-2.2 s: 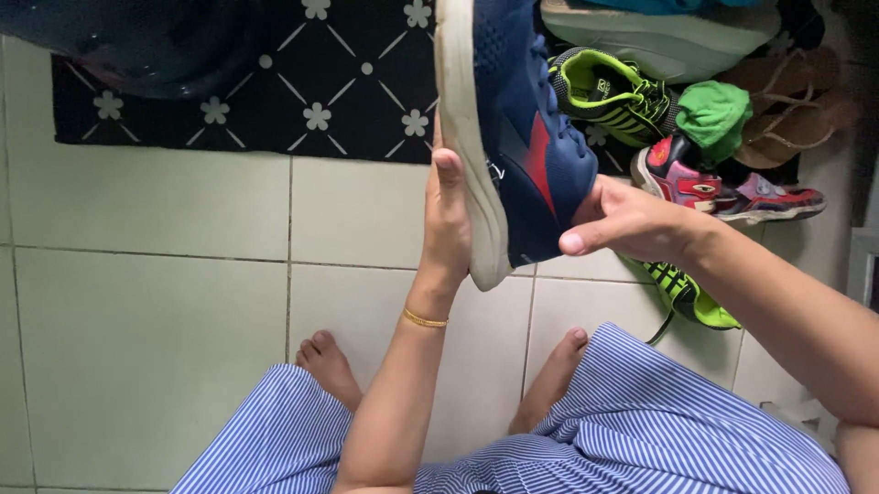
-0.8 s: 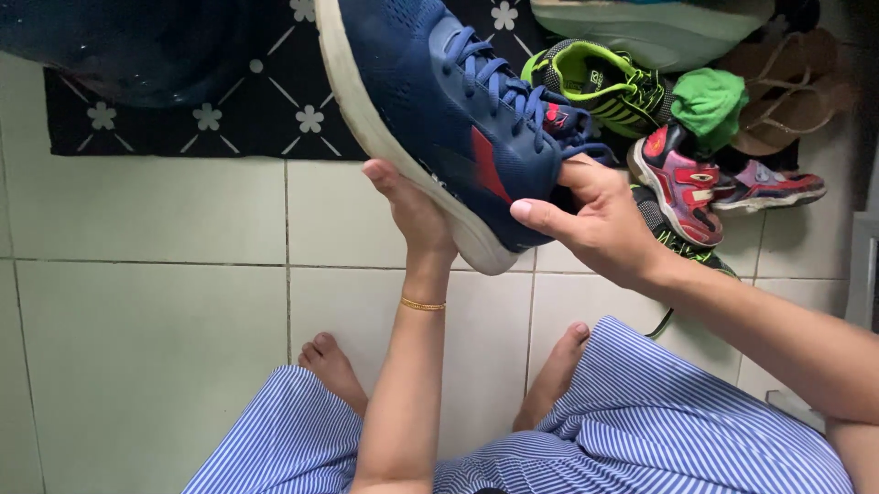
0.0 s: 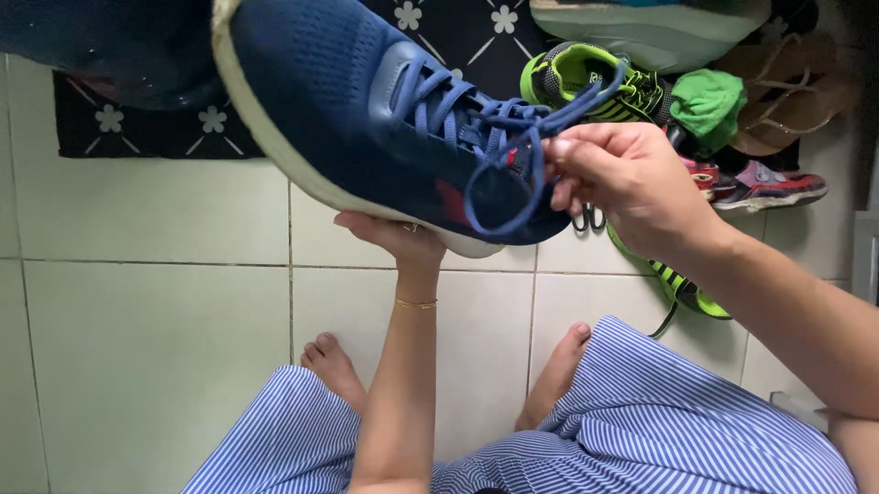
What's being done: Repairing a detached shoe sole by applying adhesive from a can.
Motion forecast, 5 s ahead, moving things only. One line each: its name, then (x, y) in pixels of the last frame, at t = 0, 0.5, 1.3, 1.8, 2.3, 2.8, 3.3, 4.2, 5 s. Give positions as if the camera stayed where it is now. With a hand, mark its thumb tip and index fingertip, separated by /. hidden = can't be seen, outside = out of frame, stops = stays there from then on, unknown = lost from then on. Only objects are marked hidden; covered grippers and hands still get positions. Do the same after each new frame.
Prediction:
navy blue sneaker: (391, 117) (382, 123) (419, 108) (465, 126) (409, 89) (405, 103) stops
round silver can lid: hidden hidden hidden hidden (562, 201) (562, 201) (557, 197) (514, 179) (501, 188)
left hand: (338, 221)/(360, 155) (334, 231)/(346, 165) (332, 200)/(365, 136) (386, 202)/(427, 142) (351, 115)/(356, 95) (326, 124)/(317, 104) (299, 138)/(296, 115) stops
right hand: (562, 148)/(542, 154) (577, 143)/(558, 145) (536, 245)/(513, 189) (551, 270)/(560, 260) (425, 175)/(455, 165) (571, 214)/(561, 186) (559, 220)/(560, 191) (519, 200)/(506, 169) (512, 212)/(499, 176)

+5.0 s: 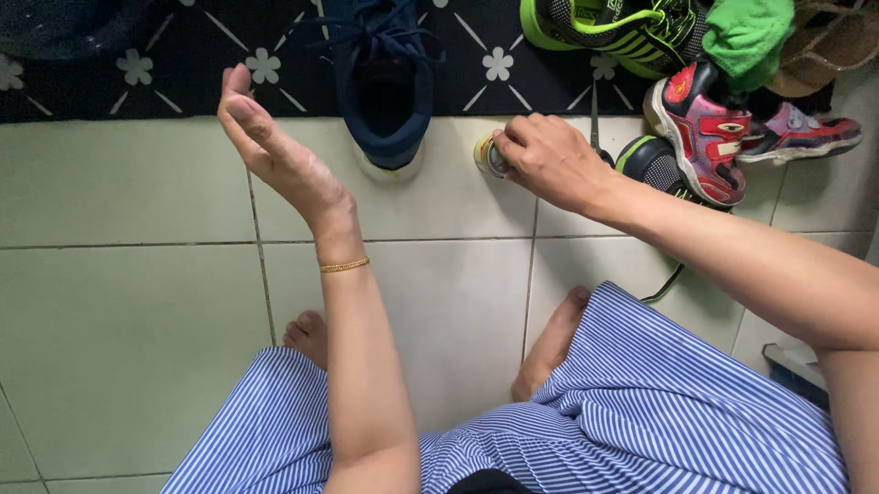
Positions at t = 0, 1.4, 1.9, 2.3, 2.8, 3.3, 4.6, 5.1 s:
yellow adhesive can: (489, 154) (494, 154) (494, 149) (493, 149) (493, 149) (494, 148) (513, 120) (511, 112)
round silver can lid: (499, 155) (502, 149) (505, 147) (503, 148) (503, 149) (502, 149) (520, 117) (520, 104)
left hand: (236, 112)/(240, 68) (494, 158)/(487, 166) (494, 154)/(474, 159) (491, 152)/(480, 158) (494, 149)/(481, 157) (492, 150)/(478, 160) (386, 194)/(336, 181) (292, 184)/(292, 173)
right hand: (509, 176)/(495, 134) (501, 157)/(517, 141) (512, 144)/(519, 134) (494, 143)/(514, 135) (494, 143)/(516, 136) (507, 149)/(514, 147) (507, 148)/(537, 90) (515, 139)/(539, 57)

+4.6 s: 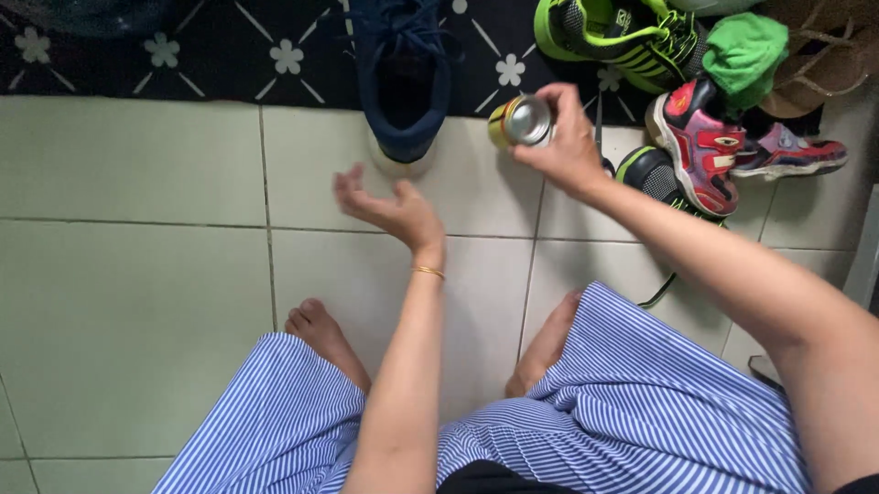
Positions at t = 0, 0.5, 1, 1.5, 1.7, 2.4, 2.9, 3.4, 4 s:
yellow adhesive can: (519, 123) (518, 114) (501, 127) (511, 154) (524, 156) (610, 168) (593, 205) (577, 433) (486, 379)
round silver can lid: (527, 119) (530, 105) (516, 102) (512, 126) (525, 129) (622, 121) (616, 177) (529, 320) (487, 389)
left hand: (394, 186)/(347, 170) (303, 171)/(303, 162) (305, 129)/(325, 129) (354, 94)/(343, 105) (380, 74)/(326, 73) (557, 255)/(565, 90) (589, 242)/(590, 144) (555, 285)/(580, 199) (447, 374)/(479, 360)
right hand: (512, 149)/(543, 95) (521, 140)/(548, 64) (525, 150)/(515, 60) (543, 162)/(498, 97) (559, 168)/(505, 94) (690, 156)/(575, 97) (678, 197)/(562, 94) (580, 262)/(531, 267) (562, 272)/(556, 249)

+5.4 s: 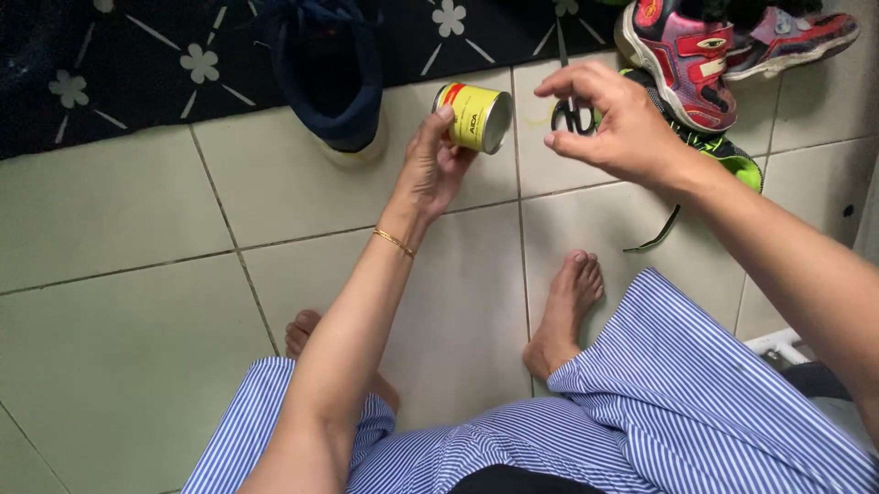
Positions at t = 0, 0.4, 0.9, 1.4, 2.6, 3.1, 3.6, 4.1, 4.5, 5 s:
yellow adhesive can: (474, 117) (496, 98) (507, 89) (532, 88) (494, 106) (501, 125) (494, 133) (508, 129) (511, 131) (513, 122)
round silver can lid: hidden (480, 92) (514, 111) (563, 86) (501, 127) (505, 141) (499, 147) (519, 154) (524, 156) (522, 162)
left hand: (445, 109)/(461, 104) (509, 125)/(442, 43) (526, 141)/(492, 80) (499, 174)/(382, 46) (504, 128)/(476, 81) (505, 146)/(484, 107) (500, 145)/(479, 116) (522, 157)/(484, 104) (527, 163)/(482, 111) (526, 186)/(480, 80)
right hand: (553, 140)/(546, 92) (557, 135)/(544, 45) (540, 136)/(520, 57) (590, 81)/(531, 54) (521, 145)/(497, 69) (523, 155)/(498, 98) (516, 149)/(496, 109) (531, 151)/(509, 91) (534, 149)/(512, 89) (542, 176)/(529, 66)

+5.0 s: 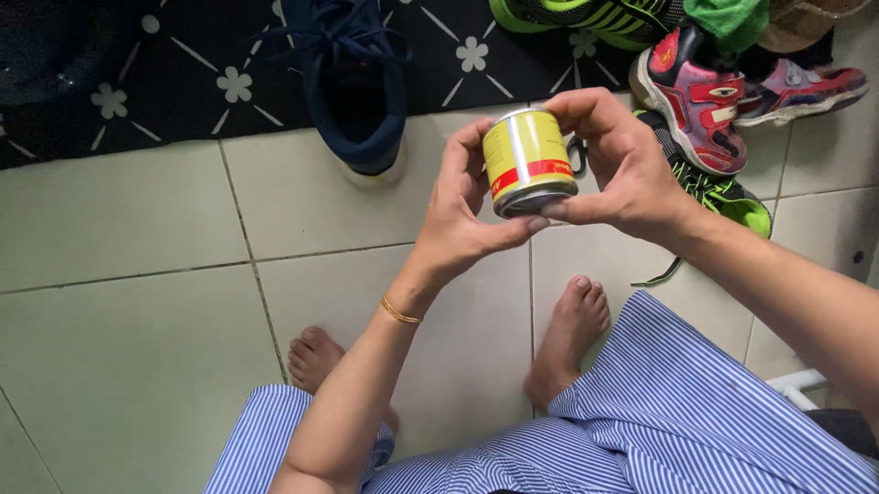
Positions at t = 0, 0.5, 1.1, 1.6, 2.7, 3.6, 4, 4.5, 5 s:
navy blue sneaker: (346, 60) (346, 60) (346, 60) (346, 60) (367, 65) (377, 65) (376, 68) (377, 66) (357, 51)
yellow adhesive can: (529, 163) (519, 184) (504, 162) (496, 141) (466, 143) (471, 159) (462, 164) (491, 132) (541, 131)
round silver can lid: (536, 202) (521, 230) (513, 187) (508, 151) (456, 156) (459, 167) (447, 172) (478, 127) (579, 114)
left hand: (538, 224)/(499, 122) (523, 242)/(494, 149) (519, 192)/(486, 142) (420, 162)/(378, 148) (413, 145)/(388, 131) (426, 165)/(398, 155) (405, 133)/(377, 136) (425, 167)/(399, 164) (345, 125)/(312, 98)
right hand: (555, 216)/(547, 113) (545, 243)/(538, 142) (529, 201)/(515, 128) (526, 148)/(489, 103) (458, 148)/(476, 106) (461, 156)/(488, 122) (450, 158)/(481, 128) (479, 111)/(510, 96) (570, 91)/(508, 90)

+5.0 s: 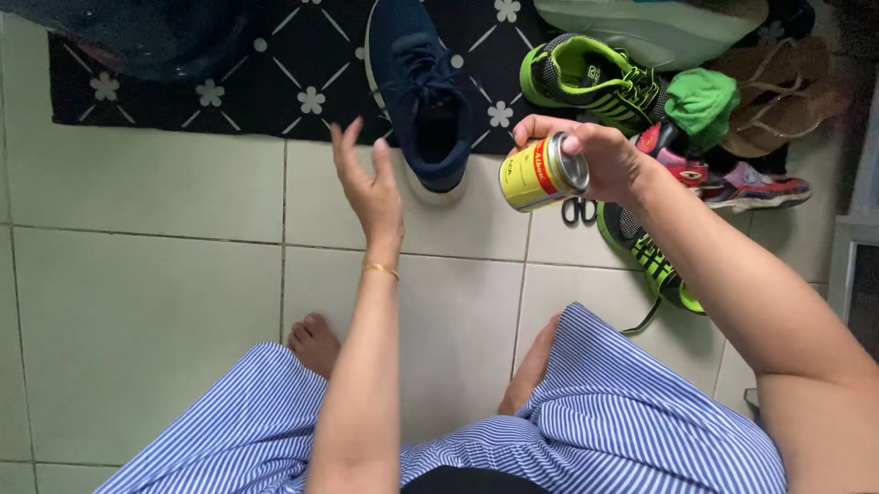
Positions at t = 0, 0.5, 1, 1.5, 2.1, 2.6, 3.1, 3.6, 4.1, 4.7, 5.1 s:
yellow adhesive can: (543, 172) (602, 197) (614, 215) (613, 234) (613, 232) (615, 240) (619, 224) (604, 183) (511, 170) (486, 179) (483, 189)
round silver can lid: (571, 163) (644, 184) (657, 201) (656, 221) (656, 217) (659, 227) (662, 211) (644, 169) (512, 177) (475, 196) (473, 205)
left hand: (393, 146)/(372, 122) (358, 128)/(336, 115) (337, 126)/(318, 115) (419, 140)/(354, 126) (419, 150)/(376, 144) (425, 150)/(386, 128) (439, 172)/(380, 128) (432, 167)/(369, 113) (432, 166)/(375, 113) (425, 170)/(389, 150) (429, 171)/(394, 149)
right hand: (567, 145)/(522, 140) (637, 164)/(562, 159) (648, 181)/(564, 180) (650, 212)/(560, 205) (647, 208)/(561, 205) (653, 218)/(561, 213) (657, 205)/(564, 201) (640, 159)/(555, 161) (513, 168)/(508, 142) (480, 199)/(500, 158) (478, 203)/(497, 161)

